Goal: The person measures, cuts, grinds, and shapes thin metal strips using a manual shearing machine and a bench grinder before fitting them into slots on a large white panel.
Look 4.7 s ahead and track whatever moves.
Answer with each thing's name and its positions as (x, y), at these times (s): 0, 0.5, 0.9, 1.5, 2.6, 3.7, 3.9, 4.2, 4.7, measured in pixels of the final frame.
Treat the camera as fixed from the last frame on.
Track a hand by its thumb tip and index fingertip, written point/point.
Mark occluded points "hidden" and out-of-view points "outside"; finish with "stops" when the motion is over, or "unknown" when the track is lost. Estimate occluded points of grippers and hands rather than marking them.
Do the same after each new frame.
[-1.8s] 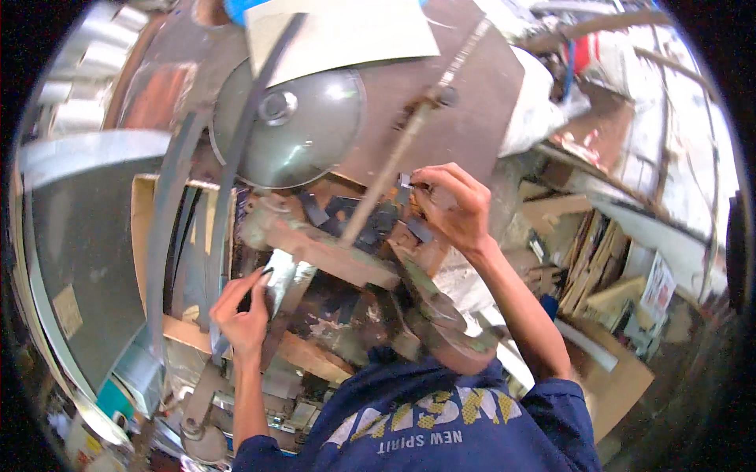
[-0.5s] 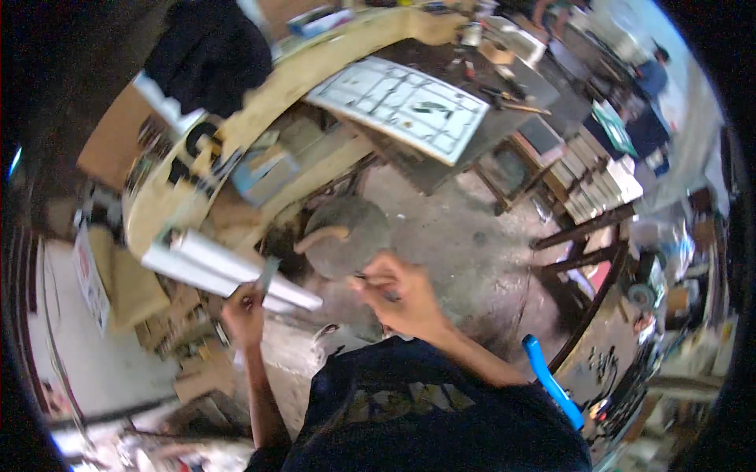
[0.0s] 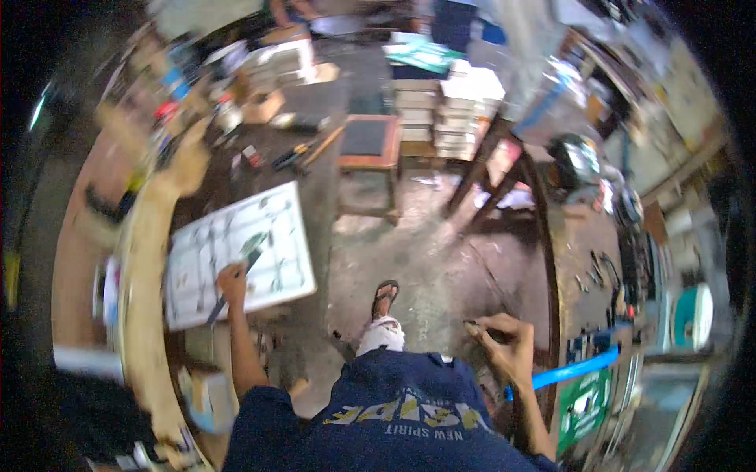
small dark metal piece: (470, 322) (503, 268) (566, 288) (613, 197) (601, 184) (584, 183) (596, 177) (598, 183) (588, 194)
left hand: (218, 280)/(210, 279) (463, 179)/(463, 168) (526, 182)/(524, 180) (608, 190)/(613, 188) (598, 157)/(594, 167) (572, 179)/(573, 181) (587, 173)/(596, 169) (587, 177)/(599, 175) (583, 187)/(593, 186)
right hand: (458, 327)/(464, 323) (505, 269)/(509, 267) (566, 288)/(566, 290) (610, 199)/(615, 205) (603, 186)/(603, 186) (584, 196)/(593, 184) (592, 183)/(611, 188) (588, 175)/(603, 186) (586, 194)/(591, 198)

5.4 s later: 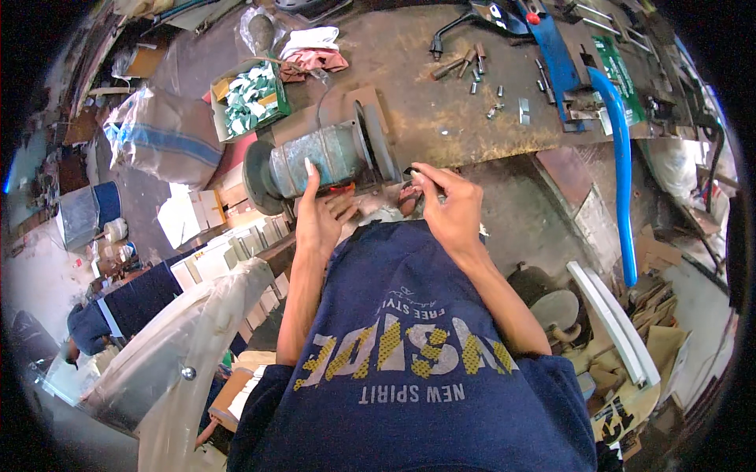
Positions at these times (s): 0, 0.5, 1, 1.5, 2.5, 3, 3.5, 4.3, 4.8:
right hand: (420, 178)/(417, 166) (406, 187)/(407, 169) (406, 189)/(402, 170) (405, 187)/(403, 167) (403, 191)/(400, 173) (407, 193)/(408, 170) (401, 197)/(401, 172) stops

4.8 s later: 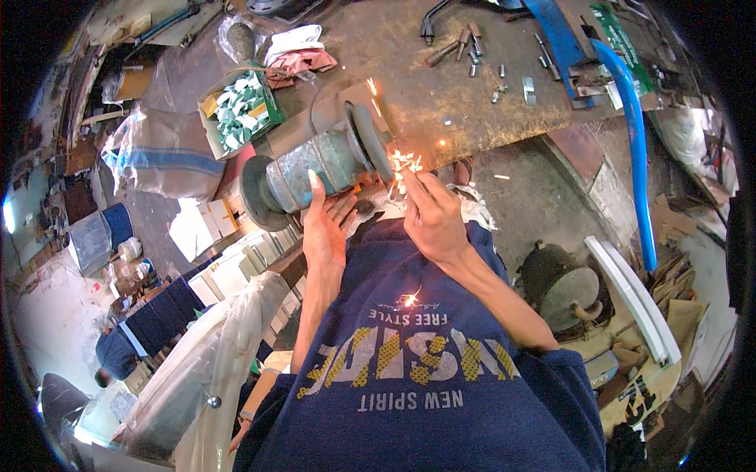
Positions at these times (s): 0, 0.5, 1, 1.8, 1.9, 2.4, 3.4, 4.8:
small dark metal piece: (399, 172) (427, 165) (516, 262) (505, 385) (500, 395) (523, 382) (523, 382) hidden
black striking block with cream tip: hidden hidden hidden (386, 417) (386, 417) (386, 417) (386, 417) (508, 388)
left hand: (312, 182)/(341, 186) (313, 183)/(338, 187) (353, 202)/(364, 208) (472, 237)/(462, 227) (500, 260)/(493, 249) (530, 356)/(537, 355) (532, 364)/(548, 364) (533, 367)/(547, 363)
right hand: (410, 199)/(405, 172) (439, 184)/(438, 160) (515, 267)/(584, 277) (502, 388)/(503, 386) (499, 397)/(499, 395) (516, 386)/(520, 387) (513, 385)/(522, 390) (499, 381)/(499, 397)

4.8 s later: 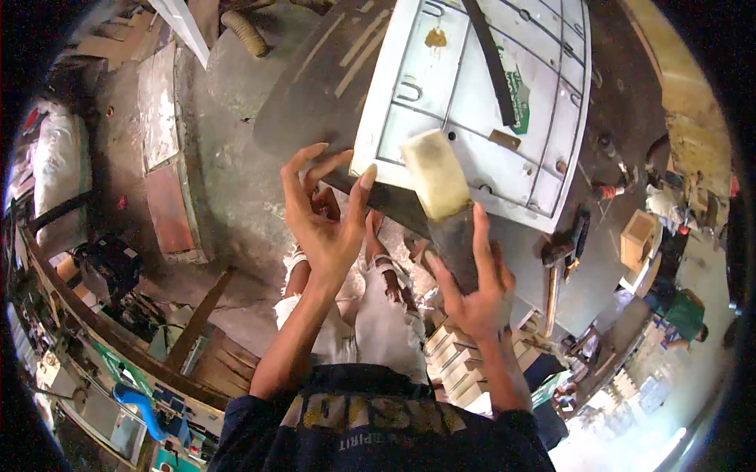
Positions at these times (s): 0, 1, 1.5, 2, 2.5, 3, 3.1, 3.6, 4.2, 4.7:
black striking block with cream tip: (449, 210) (534, 251) (592, 240) (610, 230) (616, 245) (609, 264) (599, 267) (585, 294) stops
left hand: (364, 178)/(325, 154) (362, 351)/(355, 329) (355, 327)/(346, 311) (351, 322)/(342, 308) (342, 317)/(340, 304) (329, 199)/(362, 168) (365, 153)/(412, 123) (363, 185)/(416, 133) (411, 80)/(440, 47) outside
right hand: (437, 266)/(485, 212) (539, 296)/(585, 230) (577, 179)/(616, 163) (640, 272)/(705, 196) (553, 230)/(599, 182) (637, 269)/(629, 230) (601, 249)/(612, 242) (559, 284)/(570, 281) (437, 219)/(475, 233) (439, 215)/(482, 236)

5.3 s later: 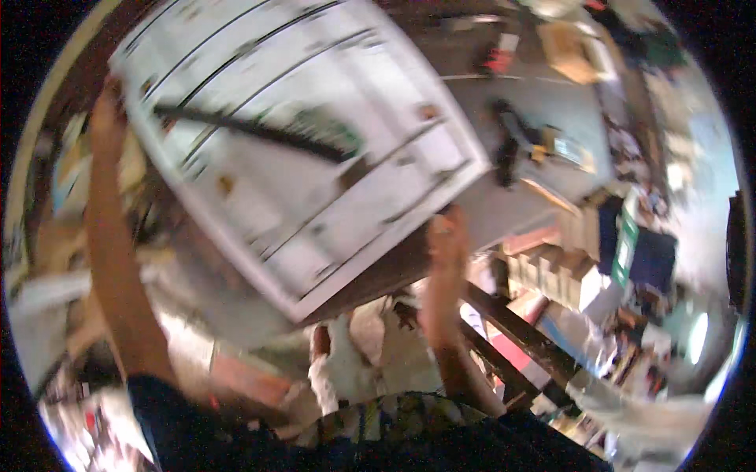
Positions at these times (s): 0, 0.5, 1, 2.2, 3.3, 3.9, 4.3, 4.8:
large white slotted panel: (295, 136) (241, 127) (224, 168) stops
black and yellow cutting pliers: (517, 127) (501, 112) (529, 116) (425, 151) (476, 89) stops
left hand: (114, 81)/(123, 69) (81, 223)/(81, 209) (106, 301)/(109, 289) (103, 298)/(110, 290) (271, 304)/(270, 296) (278, 326)/(277, 318) (291, 328)/(290, 321) (335, 379)/(333, 373)
right hand: (440, 232)/(450, 212) (493, 113)/(509, 105) (554, 82)/(537, 65) (444, 94)/(429, 82) (482, 280)/(485, 277) (413, 269)/(414, 263) (458, 261)/(458, 255) (507, 251)/(505, 244)

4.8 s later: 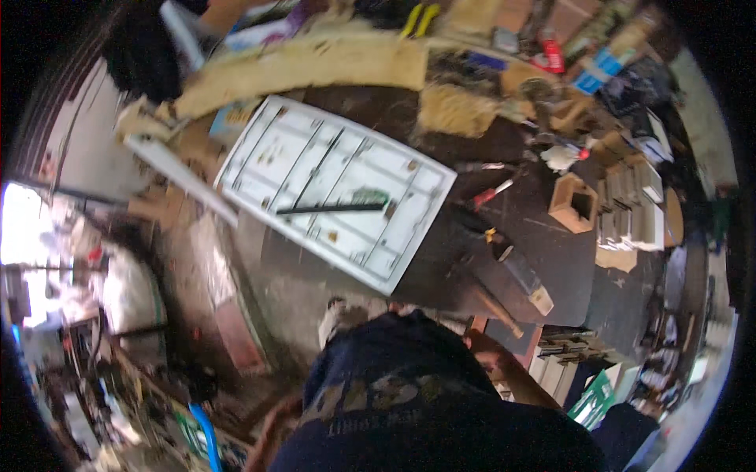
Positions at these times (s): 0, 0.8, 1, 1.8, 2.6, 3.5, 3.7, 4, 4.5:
long black metal strip: (333, 209) (339, 225) (337, 309) outside outside outside outside outside outside
left hand: (301, 355)/(302, 353) (357, 211)/(357, 208) (344, 277)/(365, 281) outside/(279, 470) (370, 471)/outside outside outside outside outside
right hand: (466, 354)/(468, 350) (465, 300)/(469, 277) (399, 290)/(400, 245) (216, 464)/(227, 462) outside outside outside outside outside

